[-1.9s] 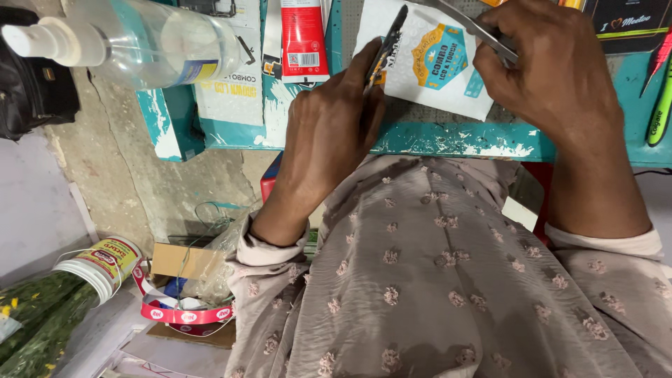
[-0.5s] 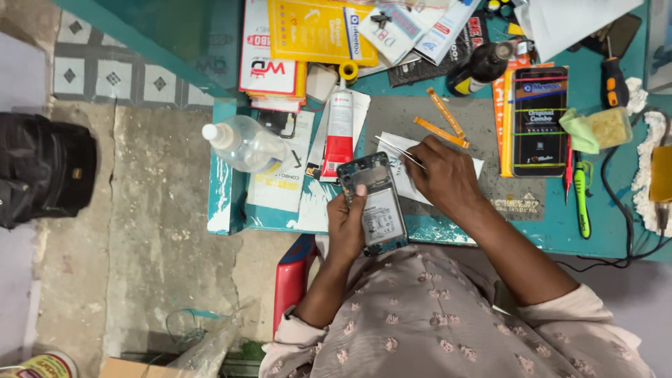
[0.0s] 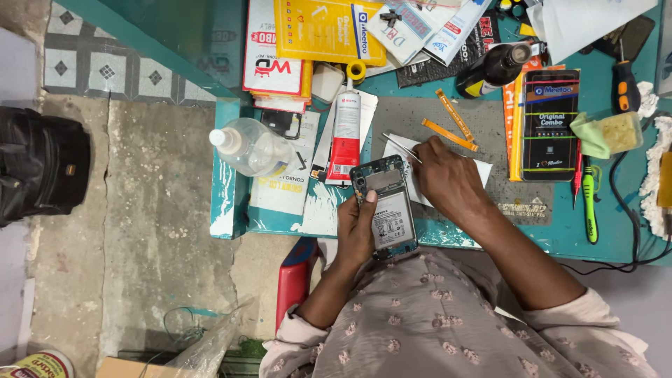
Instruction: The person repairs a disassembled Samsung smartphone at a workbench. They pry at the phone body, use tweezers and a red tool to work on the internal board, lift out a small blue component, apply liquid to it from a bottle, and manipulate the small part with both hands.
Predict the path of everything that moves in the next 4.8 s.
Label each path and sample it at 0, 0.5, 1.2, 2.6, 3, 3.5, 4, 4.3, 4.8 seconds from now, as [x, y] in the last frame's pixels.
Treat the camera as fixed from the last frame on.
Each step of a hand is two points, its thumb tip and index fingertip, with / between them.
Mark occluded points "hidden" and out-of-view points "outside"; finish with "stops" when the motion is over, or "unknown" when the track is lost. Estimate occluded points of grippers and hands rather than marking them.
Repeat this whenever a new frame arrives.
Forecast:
opened Samsung smartphone: [384, 208] [394, 204] [415, 188] [427, 183] [427, 181] [443, 188] [438, 182] stops
metal tweezers: [402, 148] [493, 121] [489, 138] [468, 140] stops
red precision screwdriver: [578, 173] [578, 173] [578, 173] hidden [469, 187] [487, 190] [458, 191] [516, 174] [512, 181]
phone motherboard with metal shields: [379, 177] [380, 177] [394, 163] [403, 160] [402, 160] [416, 178] [412, 173] stops
small blue circuit board: [397, 250] [419, 249] [450, 223] [462, 205] [460, 208] [468, 204] [476, 200] [481, 198] [480, 204]
white packet with blue and yellow print: [425, 173] [425, 173] [425, 173] [425, 173] [425, 173] [445, 172] [437, 173] [440, 183] [440, 183]
left hand: [373, 194]/[389, 195] [376, 210]/[381, 204] [413, 201]/[402, 177] [405, 216]/[403, 141] [411, 207]/[393, 134] [420, 210]/[402, 156] [419, 209]/[406, 169] [411, 205]/[409, 189] [412, 202]/[409, 194]
right hand: [415, 163]/[421, 155] [481, 138]/[495, 138] [471, 153]/[477, 145] unknown

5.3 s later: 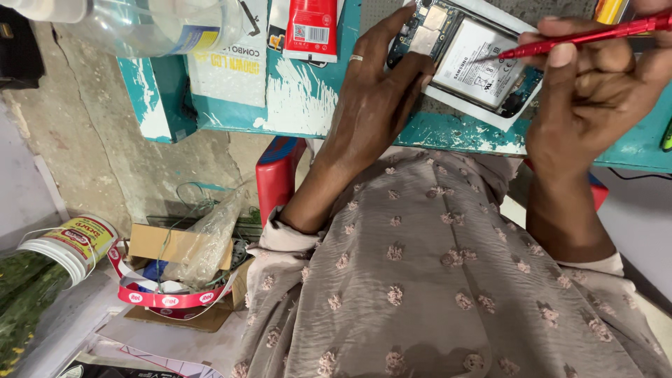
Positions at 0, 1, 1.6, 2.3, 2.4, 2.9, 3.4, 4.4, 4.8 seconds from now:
red precision screwdriver: [578, 40] outside [519, 4] [498, 5] [493, 13] outside outside outside [470, 4]
left hand: [427, 77]/[425, 62] [424, 86]/[402, 35] [429, 87]/[402, 33] [428, 89]/[411, 36] [432, 94]/[411, 40] [439, 106]/[410, 43] [427, 92]/[406, 45] [417, 75]/[409, 43] [425, 29]/[433, 11]
right hand: [559, 57]/[637, 25] [502, 16]/outside [490, 14]/outside [452, 29]/outside [451, 28]/[505, 2] [455, 16]/[478, 2] [452, 26]/[468, 9] outside outside

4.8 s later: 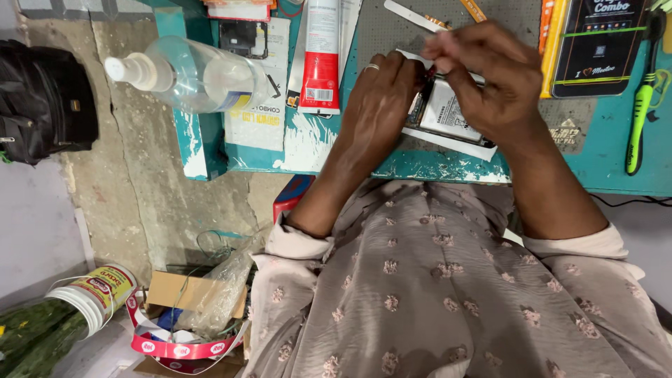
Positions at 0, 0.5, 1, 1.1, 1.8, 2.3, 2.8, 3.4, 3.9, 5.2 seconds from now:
opened Samsung smartphone: [441, 105] [443, 110] [449, 107] [449, 107] [449, 107] [441, 103] [441, 108] [416, 145] [428, 164] [432, 174]
metal tweezers: [418, 19] [418, 19] [418, 19] [418, 19] [418, 19] [418, 19] [418, 19] [418, 19] hidden [573, 139]
red precision screwdriver: [433, 69] [490, 59] [558, 47] [554, 53] [521, 54] [503, 57] stops
phone motherboard with metal shields: hidden hidden hidden hidden [407, 94] [407, 94] [412, 90] [403, 106] [429, 125] [434, 131]
small blue circuit board: hidden hidden [503, 114] [503, 114] [503, 114] hidden hidden [443, 206] [432, 229] [438, 241]
left hand: [408, 88]/[413, 75] [418, 85]/[420, 71] [408, 71]/[414, 60] [402, 59]/[412, 39] [382, 68]/[386, 58] [378, 134]/[366, 131] [390, 138]/[357, 107] [411, 141]/[420, 103] [417, 145]/[432, 123] [389, 144]/[453, 140]
right hand: [433, 64]/[436, 40] [430, 70]/[440, 45] [560, 51]/[660, 25] [555, 59]/[643, 36] [519, 65]/[521, 52] [458, 124]/[470, 91] [433, 138]/[468, 103] [478, 74]/[481, 61] [482, 53]/[485, 44] [553, 136]/[631, 115]

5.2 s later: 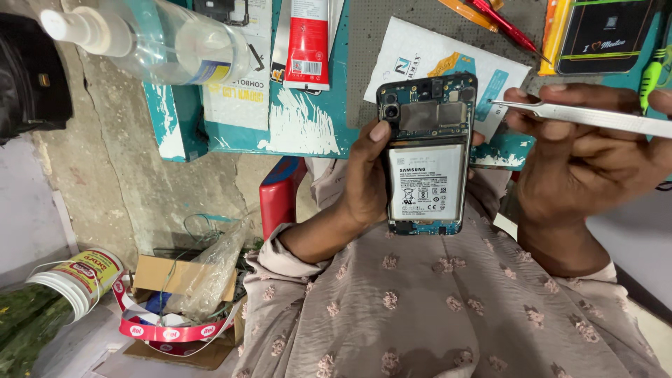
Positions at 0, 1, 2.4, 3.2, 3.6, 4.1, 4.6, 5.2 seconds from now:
opened Samsung smartphone: [427, 155] [429, 155] [430, 148] [430, 147] [430, 144] [391, 123] [369, 108] [325, 94]
metal tweezers: [588, 117] [577, 155] [563, 61] [564, 54] [565, 40] [561, 37] [582, 40] [582, 70]
phone motherboard with metal shields: [430, 109] [430, 117] [436, 107] [463, 106] [480, 87] [470, 72] [451, 61] [451, 61]
small blue circuit board: [433, 227] [436, 213] [429, 211] [429, 209] [429, 205] [418, 188] [411, 172] [390, 125]
left hand: [383, 122]/[450, 119] [393, 136]/[454, 127] [391, 106]/[456, 110] [384, 102]/[455, 102] [379, 101]/[454, 96] [321, 91]/[415, 87] [279, 83]/[373, 55] [269, 89]/[317, 38]
right hand: [557, 115]/[643, 92] [510, 123]/[557, 129] [520, 86]/[552, 43] [541, 51]/[556, 54] [559, 35]/[562, 44] [542, 29]/[564, 23] [556, 48]/[614, 30] [579, 71]/[591, 70]

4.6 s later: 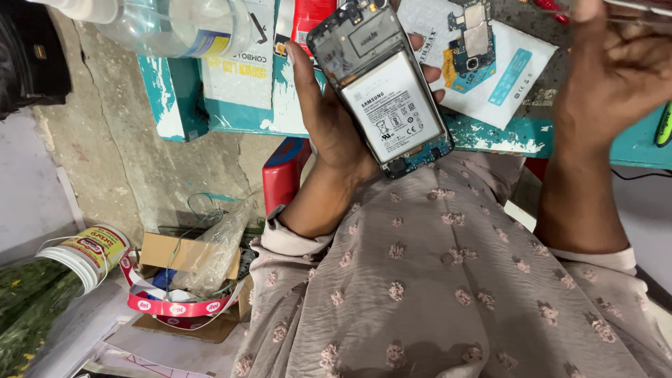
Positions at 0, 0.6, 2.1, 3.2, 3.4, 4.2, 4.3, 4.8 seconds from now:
opened Samsung smartphone: [380, 86] [333, 71] [369, 82] [368, 72] [367, 69] [372, 69] [373, 66] [353, 67]
metal tweezers: [630, 11] [623, 47] [589, 87] [573, 49] [578, 52] [557, 49] [558, 45] [581, 38]
small blue circuit board: [423, 158] [402, 106] [454, 122] [441, 127] [438, 128] [439, 127] [437, 124] [409, 111]
left hand: [283, 58]/[387, 27] [272, 63]/[325, 6] [422, 110]/[378, 37] [420, 93]/[391, 23] [420, 85]/[396, 23] [422, 84]/[401, 22] [419, 80]/[397, 20] [376, 60]/[361, 11]
right hand: [590, 22]/[659, 1] [613, 48]/[627, 47] [544, 89]/[627, 57] [520, 73]/[568, 26] [514, 78]/[565, 38] [515, 70]/[550, 27] [520, 65]/[555, 24] outside

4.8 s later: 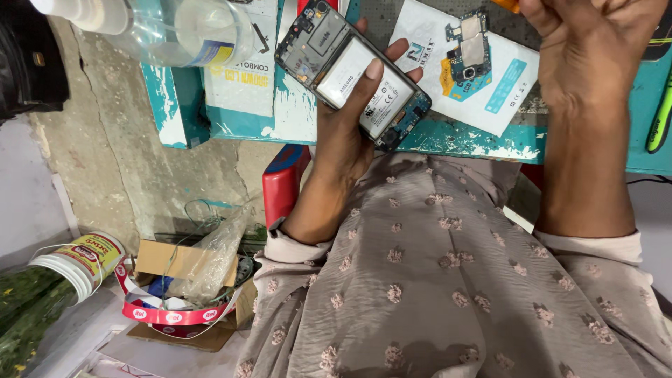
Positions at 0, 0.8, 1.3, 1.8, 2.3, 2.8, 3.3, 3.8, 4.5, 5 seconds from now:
opened Samsung smartphone: [353, 76] [359, 77] [373, 78] [383, 80] [386, 81] [393, 83] [389, 84] [377, 93] [388, 90] [452, 70]
metal tweezers: [573, 50] [613, 37] [559, 47] [524, 32] stops
phone motherboard with metal shields: [469, 45] [469, 45] [469, 45] [469, 45] [469, 45] [469, 45] [469, 45] [469, 45] outside outside
small blue circuit board: [408, 119] [435, 114] [459, 101] [463, 115] [451, 145] [456, 146] [525, 70] [518, 72] [523, 69] [527, 66]
left hand: [375, 70]/[360, 22] [382, 92]/[363, 16] [429, 121]/[366, 7] [430, 124]/[387, 17] [432, 136]/[406, 35] [437, 138]/[412, 36] [429, 133]/[398, 33] [402, 126]/[395, 102] [417, 127]/[409, 105] [439, 134]/[422, 72]
right hand: outside [572, 45]/[618, 15] [529, 95]/[553, 64] [502, 114]/[516, 93] [482, 145]/[457, 134] [468, 130]/[466, 122] [552, 78]/[547, 78] [544, 57]/[528, 59] [462, 35]/outside [489, 103]/[528, 55]

